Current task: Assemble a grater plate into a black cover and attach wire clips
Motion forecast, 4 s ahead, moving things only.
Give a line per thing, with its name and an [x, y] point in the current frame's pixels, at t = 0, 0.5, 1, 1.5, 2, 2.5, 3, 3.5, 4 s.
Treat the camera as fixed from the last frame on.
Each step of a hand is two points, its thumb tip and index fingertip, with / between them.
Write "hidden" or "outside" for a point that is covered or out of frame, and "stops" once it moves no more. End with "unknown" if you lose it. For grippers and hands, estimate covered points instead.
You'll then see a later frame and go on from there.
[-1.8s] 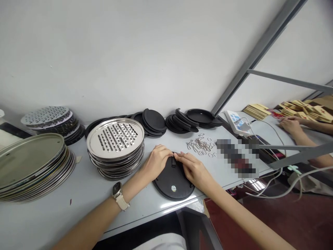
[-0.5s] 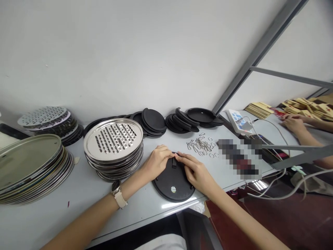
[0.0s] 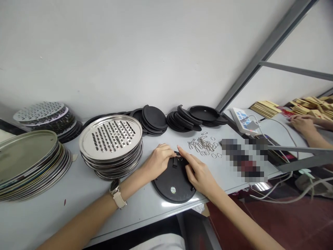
small metal wire clip: [177, 156] [175, 153] [172, 151] stops
left hand: [171, 153]/[177, 159] [168, 153]/[174, 157] [168, 151]/[172, 153] [167, 151]/[171, 153] [167, 151]/[171, 153] [167, 150]/[171, 156] [168, 150]/[172, 156] [168, 151]/[173, 153] [168, 150]/[171, 151]
right hand: [187, 163]/[177, 148] [180, 159]/[176, 145] [176, 151]/[173, 153] [178, 152]/[175, 156] [177, 153]/[175, 158] [178, 153]/[176, 158] [177, 150]/[178, 154] [176, 147]/[177, 151] [176, 148]/[177, 152]

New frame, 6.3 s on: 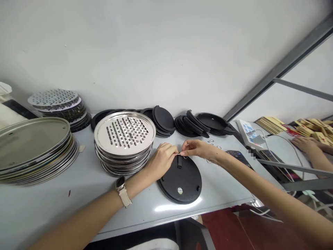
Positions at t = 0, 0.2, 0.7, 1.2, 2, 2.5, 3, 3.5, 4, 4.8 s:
round black cover with grater plate: [180, 177] [179, 177] [179, 178] [179, 178] [179, 178] [180, 180] [181, 181] [188, 178] [186, 177] [184, 174]
small metal wire clip: [183, 155] [183, 155] [183, 155] [183, 155] [182, 154] [186, 148] [196, 164] [189, 158] [189, 157] [183, 154]
left hand: [176, 153]/[178, 157] [175, 153]/[178, 158] [174, 152]/[179, 159] [175, 153]/[178, 159] [176, 153]/[179, 156] [189, 168]/[178, 152] [180, 219]/[175, 155] [205, 217]/[185, 143] [197, 216]/[179, 144] [191, 209]/[174, 143]
right hand: [181, 153]/[183, 153] [181, 155]/[182, 154] [180, 156]/[183, 154] [179, 154]/[183, 154] [184, 152]/[185, 156] [191, 152]/[190, 154] [199, 164]/[197, 167] [191, 158]/[189, 162] [191, 159]/[190, 163] [188, 159]/[185, 158]

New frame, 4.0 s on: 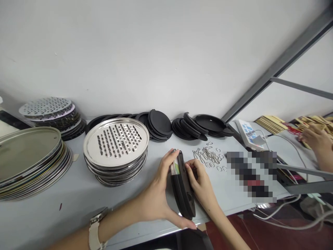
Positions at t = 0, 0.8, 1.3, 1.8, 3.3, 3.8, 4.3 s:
round black cover with grater plate: [183, 185] [179, 184] [180, 179] [184, 182] [186, 182] stops
small metal wire clip: [186, 163] [179, 161] [179, 158] [181, 164] [184, 166] stops
left hand: [193, 230]/[174, 151] [186, 223]/[169, 149] [183, 208]/[164, 150] [181, 186]/[177, 159] [181, 169]/[183, 172] [181, 163]/[184, 166] [181, 162]/[183, 168]
right hand: [188, 165]/[187, 169] [185, 166]/[182, 164] [186, 164]/[182, 162] [190, 168]/[183, 167] [195, 172]/[185, 169] stops

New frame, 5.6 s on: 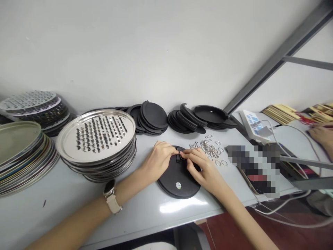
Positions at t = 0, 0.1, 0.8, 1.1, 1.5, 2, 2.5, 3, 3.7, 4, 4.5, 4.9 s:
round black cover with grater plate: [178, 172] [178, 172] [178, 172] [178, 172] [178, 172] [179, 172] [176, 171] [175, 170] [174, 169] [175, 172] [175, 181] [174, 179]
small metal wire clip: [180, 153] [179, 153] [179, 150] [179, 150] [180, 150] [179, 149] [173, 149] [171, 147] [171, 145] [170, 148] [169, 154] [168, 152]
left hand: [173, 151]/[180, 157] [173, 151]/[178, 158] [174, 150]/[180, 157] [174, 150]/[180, 158] [173, 150]/[180, 156] [171, 150]/[179, 155] [169, 151]/[170, 146] [167, 150]/[172, 149] [167, 144]/[172, 148] [165, 147]/[171, 149] [162, 157]/[166, 161] [164, 155]/[167, 159]
right hand: [188, 160]/[181, 160] [188, 160]/[181, 160] [189, 161]/[180, 156] [190, 160]/[180, 154] [187, 158]/[180, 153] [185, 154]/[179, 152] [181, 149]/[177, 150] [179, 149]/[174, 149] [179, 148]/[175, 149] [177, 149]/[174, 150] [173, 154]/[171, 154] [170, 152]/[169, 150]

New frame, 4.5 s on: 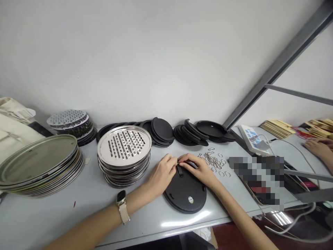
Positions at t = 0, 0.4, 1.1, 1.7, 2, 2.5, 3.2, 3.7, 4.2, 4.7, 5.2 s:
small metal wire clip: [178, 163] [177, 161] [177, 161] [177, 161] [178, 162] [178, 162] [178, 161] [178, 161] [177, 162] [180, 162] [185, 156]
left hand: [173, 166]/[176, 170] [174, 164]/[176, 168] [174, 162]/[177, 165] [175, 163]/[179, 166] [175, 164]/[179, 166] [175, 163]/[179, 166] [175, 163]/[179, 168] [175, 163]/[180, 163] [174, 161]/[177, 162] [179, 165]/[180, 164] [189, 194]/[180, 156]
right hand: [182, 163]/[180, 164] [179, 161]/[178, 160] [180, 160]/[177, 161] [180, 162]/[177, 161] [180, 161]/[177, 161] [181, 159]/[178, 162] [180, 159]/[179, 163] [181, 159]/[179, 163] [183, 163]/[180, 162] [185, 164]/[183, 163] [192, 159]/[191, 159]

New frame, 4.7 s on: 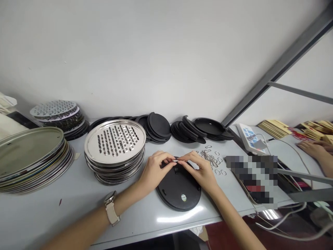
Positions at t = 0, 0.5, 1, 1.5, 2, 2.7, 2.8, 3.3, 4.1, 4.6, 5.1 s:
round black cover with grater plate: [179, 185] [180, 184] [177, 176] [179, 178] [177, 173] [178, 177] [178, 177] [177, 177] [179, 178] stops
small metal wire clip: [176, 160] [181, 154] [179, 165] [176, 160] [173, 158] [168, 178] [169, 178] [170, 178] [172, 181] [174, 181] [178, 179]
left hand: [174, 163]/[175, 162] [183, 193]/[175, 154] [194, 196]/[168, 159] [169, 206]/[173, 184] [177, 200]/[172, 158] [179, 205]/[170, 165] [178, 205]/[170, 165] [165, 176]/[170, 180] [167, 178]/[172, 184] [168, 178]/[172, 186] [172, 176]/[176, 185]
right hand: [181, 162]/[178, 161] [188, 157]/[187, 158] [186, 170]/[184, 171] [186, 161]/[180, 163] [182, 161]/[174, 159] [179, 185]/[171, 185] [180, 187]/[171, 184] [180, 188]/[172, 185] [178, 192]/[174, 191] [179, 191]/[176, 192] [184, 180]/[184, 180]

